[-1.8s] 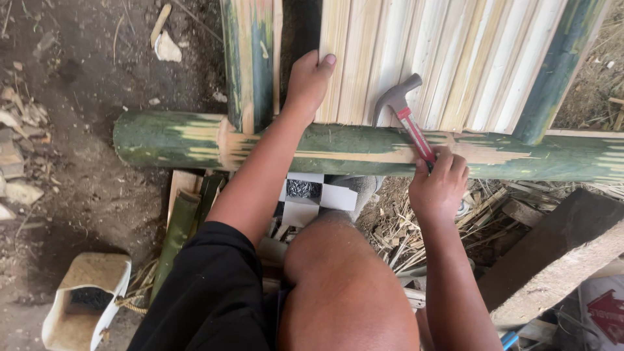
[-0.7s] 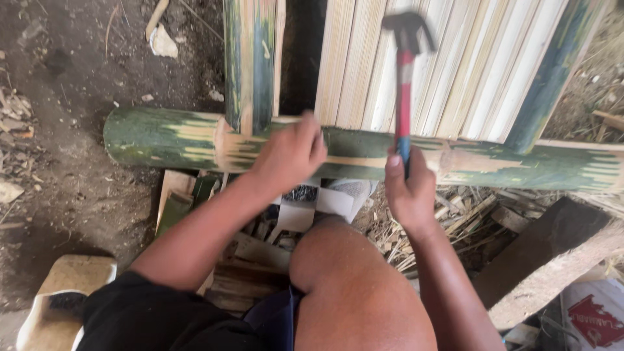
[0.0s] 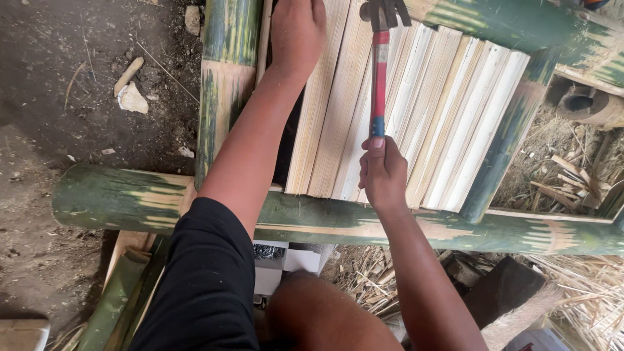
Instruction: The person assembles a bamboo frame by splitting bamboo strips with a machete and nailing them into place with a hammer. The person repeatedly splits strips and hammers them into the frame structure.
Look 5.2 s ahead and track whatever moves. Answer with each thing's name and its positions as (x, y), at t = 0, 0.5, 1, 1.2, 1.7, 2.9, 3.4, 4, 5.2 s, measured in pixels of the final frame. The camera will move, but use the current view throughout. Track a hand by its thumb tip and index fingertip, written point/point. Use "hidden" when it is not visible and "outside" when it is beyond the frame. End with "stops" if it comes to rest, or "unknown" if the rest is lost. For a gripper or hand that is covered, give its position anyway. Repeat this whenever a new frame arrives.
claw hammer with red and blue handle: (379, 78) (363, 70) (347, 74) (357, 89) (352, 71) (354, 46) (361, 193) (325, 217) (348, 207)
left hand: outside (323, 6)/(317, 3) (316, 10)/(315, 4) (313, 24)/(296, 3) (321, 39)/(311, 51) (322, 41)/(303, 38) (294, 165)/(291, 152) (264, 233)/(265, 227) (308, 148)/(315, 144)
right hand: (377, 134)/(363, 148) (364, 128)/(358, 144) (355, 129)/(350, 150) (361, 137)/(352, 157) (346, 126)/(348, 135) (351, 103)/(355, 124) (349, 214)/(347, 220) (326, 232)/(338, 233) (339, 226)/(344, 229)

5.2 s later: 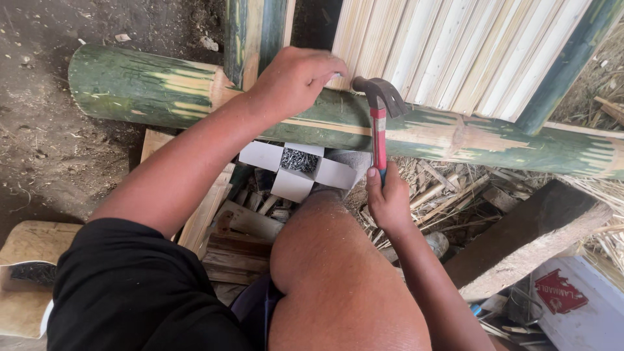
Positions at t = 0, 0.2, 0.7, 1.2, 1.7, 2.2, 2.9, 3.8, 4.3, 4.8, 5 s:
claw hammer with red and blue handle: (379, 137) (373, 137) (369, 138) (369, 148) (373, 149) (370, 153) (352, 138) (230, 147) stops
pale split bamboo strip: hidden hidden hidden hidden hidden hidden hidden (177, 197) (115, 222) (9, 210) (5, 210)
left hand: (336, 74)/(344, 67) (337, 71)/(346, 68) (328, 86)/(326, 85) (331, 87)/(326, 90) (346, 30)/(330, 24) (351, 27)/(341, 33) (355, 28)/(342, 38) (163, 183)/(137, 165) (160, 195)/(140, 172) (84, 153)/(56, 133) (89, 152)/(57, 129)
right hand: (371, 170)/(377, 175) (370, 168)/(376, 161) (367, 171)/(370, 178) (364, 172)/(366, 178) (370, 179)/(369, 180) (361, 163)/(361, 169) (365, 157)/(374, 163) unknown

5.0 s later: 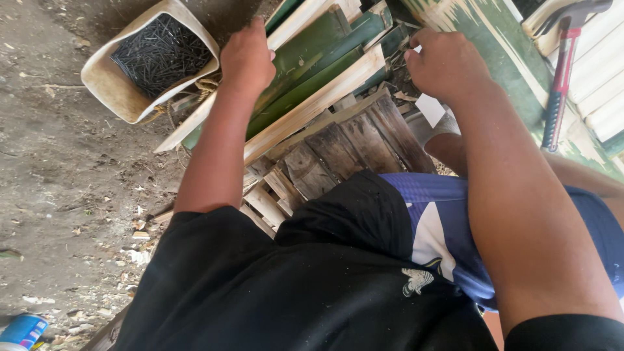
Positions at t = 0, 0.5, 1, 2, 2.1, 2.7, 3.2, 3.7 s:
white plastic nail container with rope handle: (149, 60) (162, 51) (163, 13) (149, 30) stops
pale split bamboo strip: (244, 70) (259, 58) (259, 58) (219, 47) (222, 48) (221, 34) stops
green-backed split bamboo strip: (283, 66) (283, 66) (283, 66) (258, 62) (265, 64) (244, 56) (249, 68) (581, 109)
left hand: (270, 54)/(255, 19) (234, 80)/(222, 68) (242, 6)/outside (243, 22)/outside (248, 31)/(247, 8) (280, 63)/(263, 36) (240, 44)/(229, 27) (452, 84)/(444, 73)
right hand: (409, 55)/(415, 45) (391, 53)/(401, 45) (371, 86)/(376, 72) (397, 69)/(406, 60) (403, 68)/(411, 58) (402, 65)/(409, 56) (406, 65)/(414, 55) (550, 88)/(560, 66)

